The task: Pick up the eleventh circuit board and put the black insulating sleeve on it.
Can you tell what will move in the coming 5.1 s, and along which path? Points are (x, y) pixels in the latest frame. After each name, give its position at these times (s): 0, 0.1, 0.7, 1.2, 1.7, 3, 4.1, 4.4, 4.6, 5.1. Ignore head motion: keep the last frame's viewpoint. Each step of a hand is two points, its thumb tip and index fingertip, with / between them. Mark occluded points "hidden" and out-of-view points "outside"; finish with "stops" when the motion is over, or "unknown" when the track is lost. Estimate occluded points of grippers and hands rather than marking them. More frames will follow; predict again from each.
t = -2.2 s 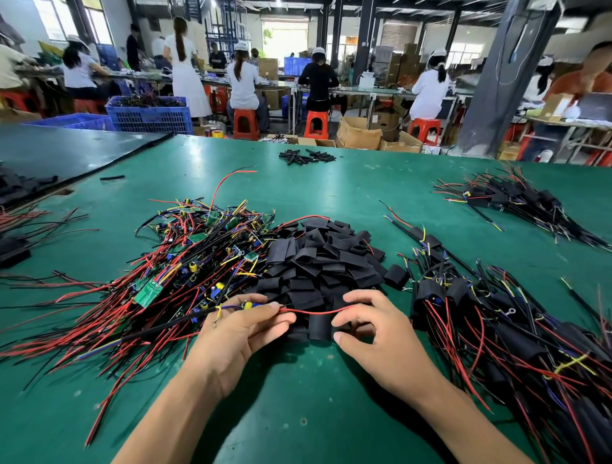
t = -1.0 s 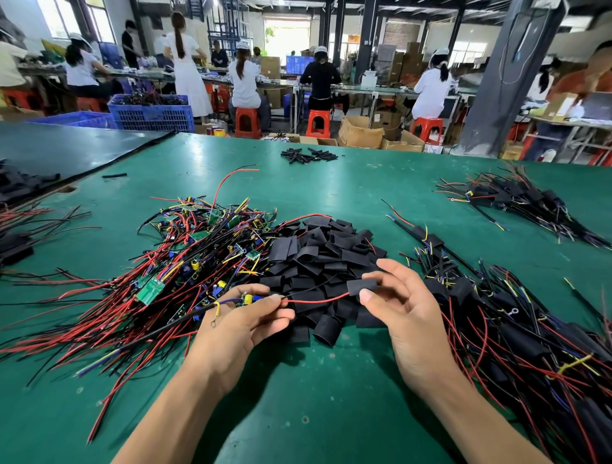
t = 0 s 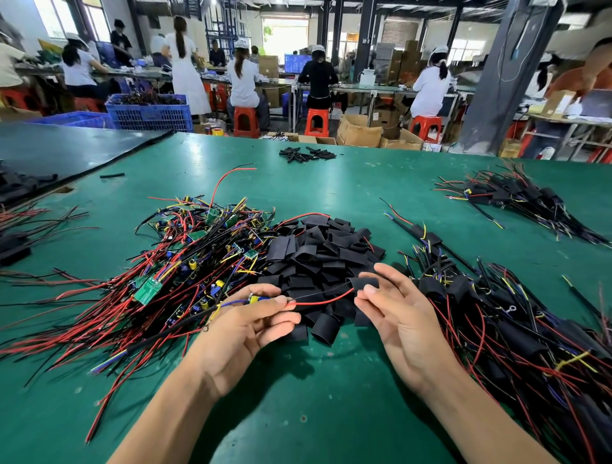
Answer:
small circuit board with wires: (263, 300) (263, 300) (288, 310) (295, 300) (314, 301) (318, 305) (321, 306) (322, 299) stops
black insulating sleeve: (364, 284) (355, 290) (326, 305) (340, 297) (335, 298) (332, 305) (330, 307) (327, 297) stops
left hand: (284, 303)/(279, 293) (283, 303)/(279, 292) (310, 307)/(309, 306) (308, 305)/(308, 297) (306, 308)/(316, 297) (309, 309)/(314, 311) (314, 313)/(310, 304) (310, 311)/(312, 301) (311, 313)/(311, 303) (309, 311)/(305, 303)
right hand: (366, 295)/(371, 267) (357, 298)/(363, 269) (334, 317)/(336, 278) (343, 307)/(351, 279) (336, 312)/(339, 289) (331, 309)/(331, 298) (326, 309)/(327, 295) (338, 296)/(334, 285) (343, 298)/(330, 285) (339, 303)/(326, 289)

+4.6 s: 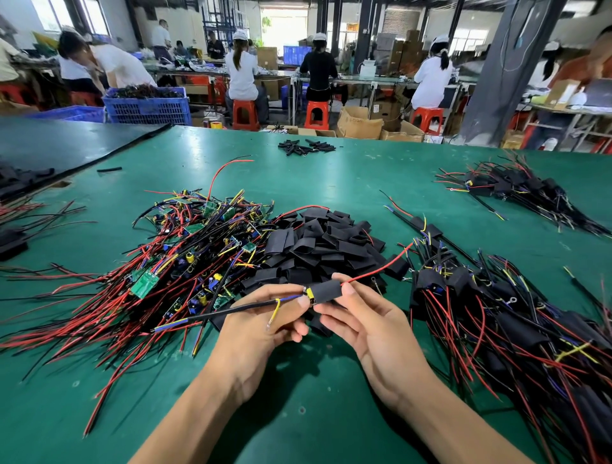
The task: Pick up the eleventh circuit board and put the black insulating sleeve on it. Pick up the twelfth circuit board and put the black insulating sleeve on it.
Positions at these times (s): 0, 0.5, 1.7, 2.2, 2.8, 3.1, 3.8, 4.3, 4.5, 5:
black insulating sleeve: (326, 291) (322, 292) (325, 293) (323, 294) (316, 298) (325, 294) hidden hidden hidden hidden
left hand: (309, 306)/(309, 295) (307, 303)/(303, 296) (305, 299)/(312, 294) (302, 295)/(306, 291) (300, 297)/(294, 292) (298, 294)/(300, 289) (272, 289)/(273, 287) (248, 289)/(247, 285) (235, 284)/(220, 272) (236, 287)/(226, 264)
right hand: (342, 290)/(328, 277) (338, 296)/(324, 282) (341, 288)/(332, 277) (339, 291)/(331, 284) (328, 300)/(326, 298) (334, 296)/(317, 309) (464, 269)/(450, 254) (383, 280)/(377, 264) (362, 294)/(349, 286) (362, 293)/(349, 287)

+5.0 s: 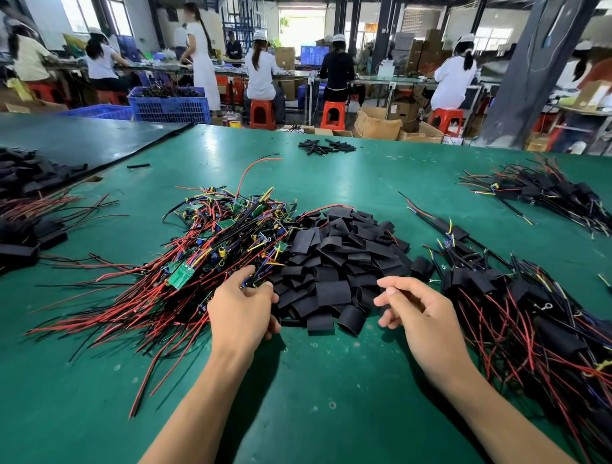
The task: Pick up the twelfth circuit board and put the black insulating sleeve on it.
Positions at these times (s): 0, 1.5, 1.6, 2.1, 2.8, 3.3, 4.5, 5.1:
small circuit board with wires: (251, 284) (374, 292) (371, 295) (370, 295) (303, 286) (322, 299) (337, 300) (304, 290)
black insulating sleeve: (352, 319) (352, 319) (352, 319) (352, 319) (352, 319) (359, 304) (362, 300) (411, 271)
left hand: (265, 282)/(255, 260) (335, 288)/(323, 287) (331, 290)/(322, 290) (330, 290)/(323, 298) (295, 279)/(302, 285) (333, 297)/(324, 293) (345, 303)/(332, 293) (309, 296)/(301, 283)
right hand: (390, 292)/(378, 286) (390, 274)/(360, 288) (386, 278)/(358, 294) (377, 290)/(371, 290) (343, 336)/(350, 298) (353, 321)/(355, 288) (354, 300)/(378, 262) (414, 268)/(445, 249)

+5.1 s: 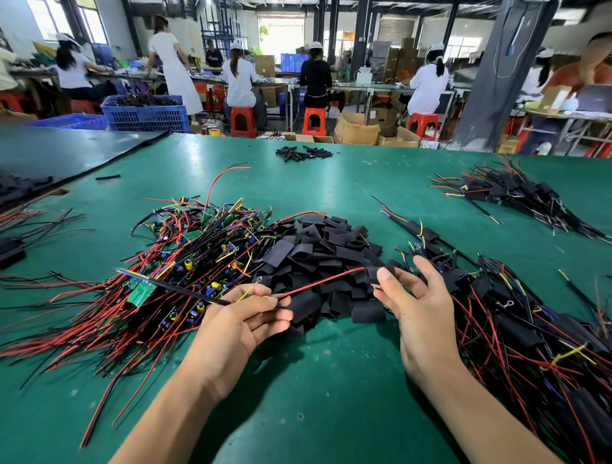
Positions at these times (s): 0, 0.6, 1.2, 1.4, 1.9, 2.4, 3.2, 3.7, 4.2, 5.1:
small circuit board with wires: (271, 300) (277, 301) (298, 301) (305, 301) (306, 306) (315, 307) (317, 304) (315, 309) (327, 302) hidden
black insulating sleeve: (379, 276) (364, 283) (348, 292) (342, 296) (327, 303) (330, 304) (325, 303) (317, 309) (329, 302) hidden
left hand: (275, 306)/(268, 293) (280, 308)/(274, 294) (303, 299)/(310, 295) (307, 305)/(313, 297) (308, 305)/(312, 304) (314, 307)/(318, 310) (307, 308)/(308, 301) (300, 309)/(302, 304) (310, 310)/(307, 304) (269, 299)/(274, 300)
right hand: (381, 272)/(411, 252) (366, 280)/(389, 257) (350, 291)/(358, 289) (345, 297)/(335, 287) (324, 308)/(325, 300) (328, 300)/(331, 305) (320, 308)/(319, 300) (322, 303)/(314, 311) (329, 300)/(325, 302) (395, 272)/(380, 298)

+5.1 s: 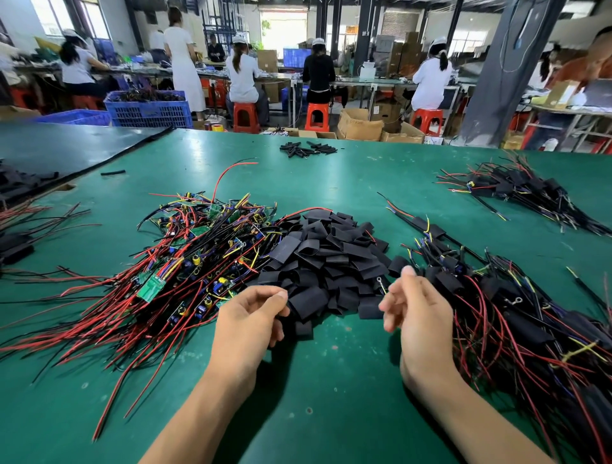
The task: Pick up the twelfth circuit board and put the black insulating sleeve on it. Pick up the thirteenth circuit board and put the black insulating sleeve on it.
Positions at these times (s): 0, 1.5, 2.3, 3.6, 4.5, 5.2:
small circuit board with wires: hidden (236, 274) (253, 274) (344, 316) (288, 284) (260, 282)
black insulating sleeve: (371, 308) hidden hidden hidden (373, 307) (392, 272)
left hand: (276, 295)/(281, 295) (246, 292)/(252, 280) (259, 286)/(273, 258) (339, 311)/(338, 298) (289, 283)/(279, 281) (256, 266)/(259, 281)
right hand: (403, 268)/(389, 295) (358, 284)/(349, 310) (353, 288)/(343, 306) (357, 284)/(357, 278) (357, 315)/(371, 285) (385, 274)/(388, 262)

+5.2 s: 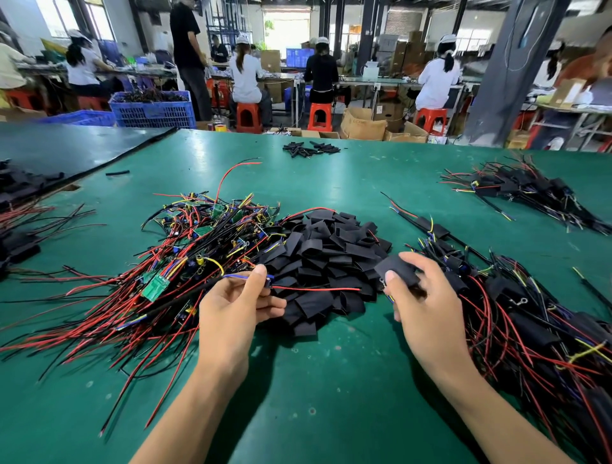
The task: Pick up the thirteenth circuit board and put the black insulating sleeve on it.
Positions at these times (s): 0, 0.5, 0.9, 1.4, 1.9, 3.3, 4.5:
small circuit board with wires: (264, 282) (269, 278) (274, 278) (266, 274) (265, 273) (282, 281) (283, 284)
black insulating sleeve: (396, 272) (379, 285) (382, 280) (382, 282) (377, 285) (380, 282) (376, 291)
left hand: (260, 266)/(263, 281) (266, 267)/(265, 273) (269, 270)/(269, 274) (262, 266)/(260, 268) (259, 264)/(259, 266) (278, 275)/(278, 277) (277, 275)/(281, 280)
right hand: (388, 274)/(392, 262) (378, 279)/(372, 270) (383, 273)/(377, 266) (383, 276)/(373, 267) (377, 280)/(363, 270) (383, 273)/(369, 276) (369, 286)/(380, 297)

